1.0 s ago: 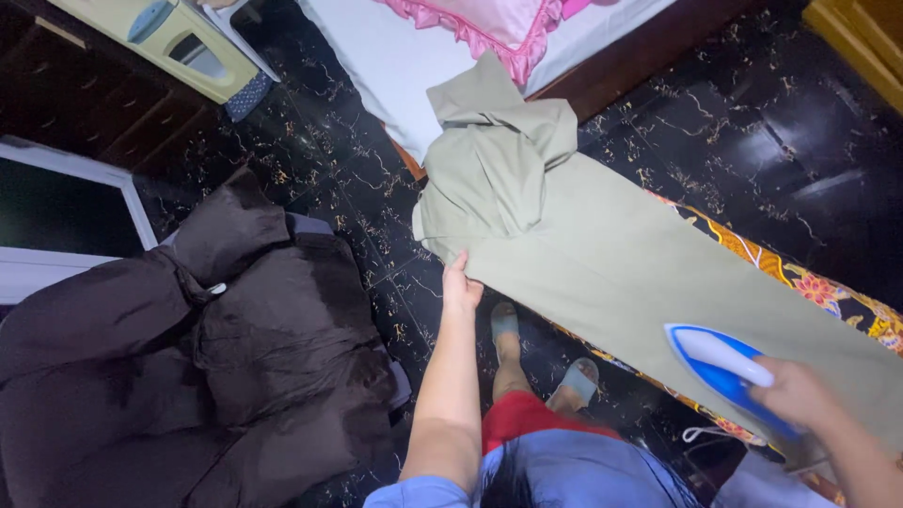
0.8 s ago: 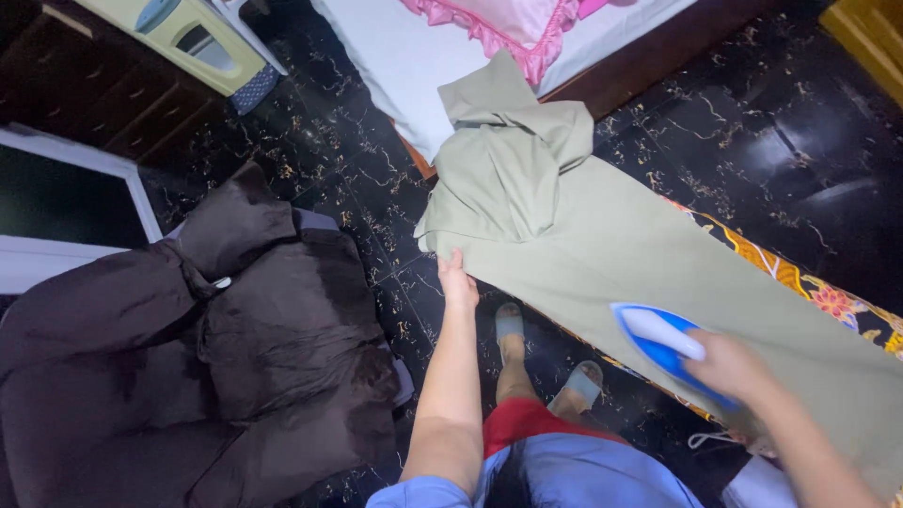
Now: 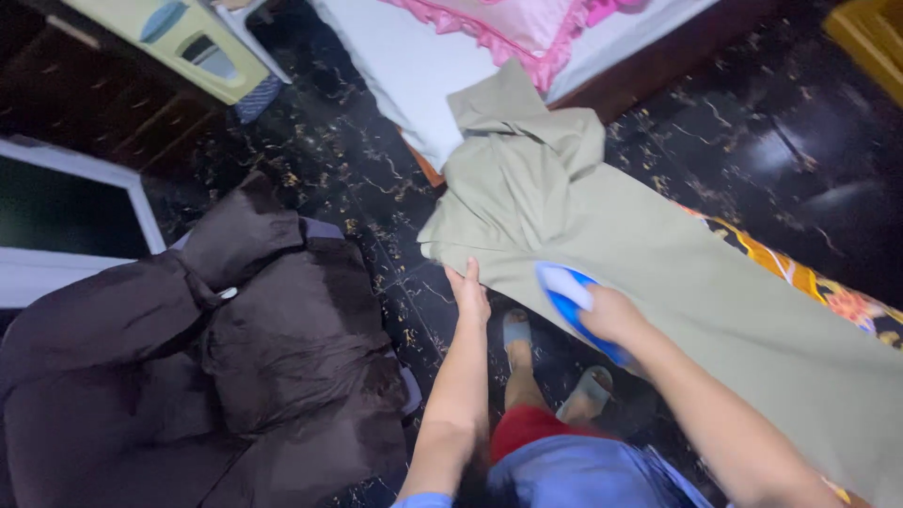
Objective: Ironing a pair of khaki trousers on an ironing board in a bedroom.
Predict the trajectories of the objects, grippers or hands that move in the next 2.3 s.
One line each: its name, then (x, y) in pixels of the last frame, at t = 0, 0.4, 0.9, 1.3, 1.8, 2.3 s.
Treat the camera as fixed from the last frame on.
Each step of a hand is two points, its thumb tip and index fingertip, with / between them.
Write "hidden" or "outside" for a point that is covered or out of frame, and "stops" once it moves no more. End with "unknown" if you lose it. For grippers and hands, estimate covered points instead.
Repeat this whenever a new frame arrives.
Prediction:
blue and white iron: (580, 306) (719, 369) (672, 327) (770, 395) (727, 335) (650, 253)
left hand: (474, 262)/(456, 256) (471, 267)/(465, 263) (512, 285)/(505, 282) (572, 211)/(590, 191) (598, 169)/(593, 172) (591, 151)/(590, 152)
right hand: (585, 314)/(585, 304) (732, 372)/(733, 360) (695, 337)/(690, 328) (780, 406)/(778, 396) (742, 347)/(747, 337) (666, 267)/(669, 255)

